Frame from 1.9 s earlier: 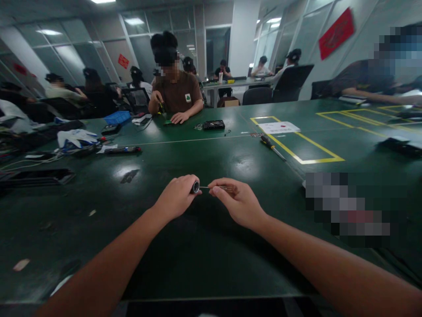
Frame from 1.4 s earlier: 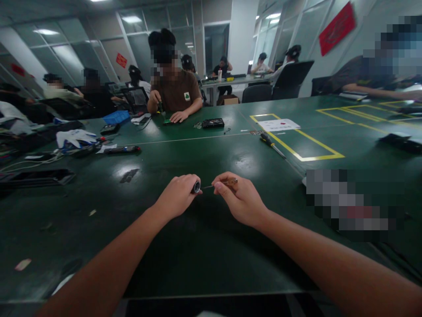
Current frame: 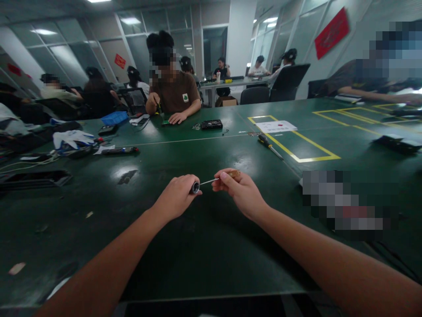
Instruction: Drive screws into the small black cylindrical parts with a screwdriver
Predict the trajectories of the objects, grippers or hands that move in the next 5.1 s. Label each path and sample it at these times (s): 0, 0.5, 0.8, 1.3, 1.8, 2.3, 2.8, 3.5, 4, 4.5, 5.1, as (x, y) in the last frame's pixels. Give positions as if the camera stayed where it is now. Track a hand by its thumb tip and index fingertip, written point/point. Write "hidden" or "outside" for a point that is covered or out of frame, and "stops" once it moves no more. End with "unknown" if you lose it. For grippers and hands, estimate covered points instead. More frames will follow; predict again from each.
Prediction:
small screwdriver with amber handle: (222, 178) (221, 179) (220, 180) (220, 185) (217, 192) (218, 181) (218, 182) (218, 179) (216, 184) (224, 179) (227, 178)
right hand: (220, 172)/(216, 175) (218, 176)/(214, 177) (216, 179)/(212, 179) (214, 185)/(210, 185) (210, 195)/(202, 195) (212, 179)/(210, 181) (212, 180)/(210, 180) (216, 176)/(213, 177) (211, 183)/(208, 184) (219, 176)/(216, 179) (221, 175)/(218, 178)

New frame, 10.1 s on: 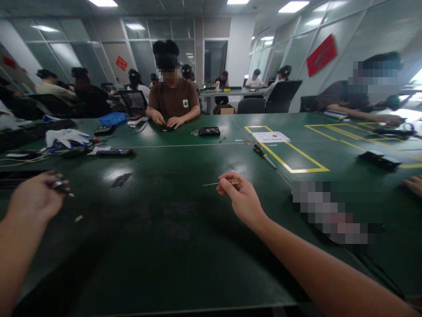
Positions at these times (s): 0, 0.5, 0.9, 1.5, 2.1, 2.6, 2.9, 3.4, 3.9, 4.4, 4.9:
small screwdriver with amber handle: (223, 183) (235, 182) (222, 191) (217, 193) (217, 195) (216, 195) (215, 195) (215, 195) (216, 191) stops
black cylindrical part with silver rim: (59, 185) (192, 190) (196, 195) (194, 195) (193, 195) (195, 197) (194, 197) (195, 195) (194, 193) (194, 195) (192, 199)
left hand: (79, 176)/(79, 168) (200, 197)/(199, 182) (202, 203)/(202, 187) (199, 202)/(201, 188) (199, 202)/(200, 187) (200, 202)/(202, 190) (199, 202)/(202, 190) (197, 201)/(201, 185) (195, 198)/(201, 185) (194, 200)/(200, 185) (193, 204)/(196, 194)
right hand: (220, 179)/(220, 180) (235, 178)/(234, 175) (218, 193)/(216, 190) (213, 197)/(212, 193) (214, 197)/(212, 194) (213, 198)/(211, 196) (211, 198)/(209, 195) (211, 199)/(206, 196) (213, 194)/(208, 192) (214, 189)/(210, 188) (211, 190)/(208, 190)

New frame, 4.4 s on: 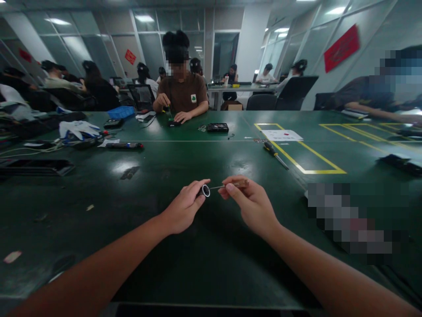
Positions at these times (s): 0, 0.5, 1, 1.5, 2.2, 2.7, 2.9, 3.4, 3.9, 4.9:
black cylindrical part with silver rim: (204, 191) (202, 196) (202, 188) (200, 187) (202, 189) (202, 188) (202, 190) (202, 190) (201, 188) (196, 183)
left hand: (204, 196)/(210, 181) (202, 200)/(205, 191) (202, 194)/(208, 182) (201, 193)/(207, 181) (202, 195)/(209, 183) (201, 193)/(208, 182) (202, 195)/(209, 184) (201, 195)/(208, 183) (201, 193)/(207, 180) (197, 188)/(202, 176)
right hand: (227, 186)/(222, 185) (223, 187)/(220, 187) (221, 193)/(216, 191) (223, 192)/(217, 189) (228, 179)/(224, 181) (226, 184)/(223, 185) (222, 190)/(218, 190) (221, 194)/(216, 193) (225, 186)/(222, 185) (225, 185)/(222, 184)

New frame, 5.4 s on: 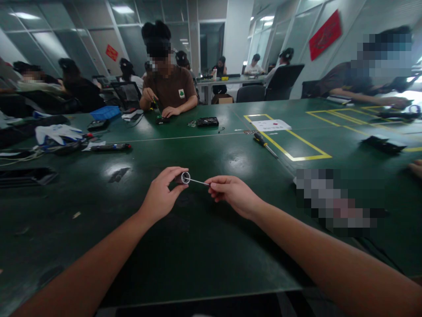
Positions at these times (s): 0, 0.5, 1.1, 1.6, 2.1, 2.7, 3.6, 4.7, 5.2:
black cylindrical part with silver rim: (183, 178) (184, 181) (186, 182) (184, 182) (186, 182) stops
left hand: (184, 183)/(189, 171) (186, 185)/(189, 173) (189, 186)/(191, 175) (185, 183)/(189, 175) (187, 185)/(191, 174) (187, 187)/(194, 174) (188, 190)/(193, 177) stops
right hand: (209, 186)/(205, 185) (213, 179)/(213, 176) (208, 185)/(206, 183) (213, 172)/(212, 177) (210, 182)/(208, 181) (215, 173)/(213, 178) (211, 177)/(209, 180) (210, 182)/(211, 181) (207, 187)/(208, 187)

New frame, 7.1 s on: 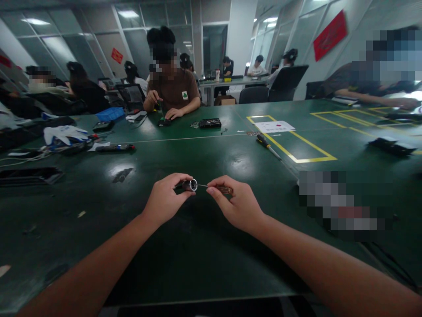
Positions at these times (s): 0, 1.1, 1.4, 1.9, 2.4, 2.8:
small screwdriver with amber handle: (216, 188) (217, 188) (213, 198) (217, 190) (215, 196) (219, 182)
right hand: (209, 190)/(207, 189) (210, 188)/(209, 189) (205, 202)/(202, 200) (211, 189)/(209, 190) (207, 198)/(203, 197) (217, 175)/(216, 179)

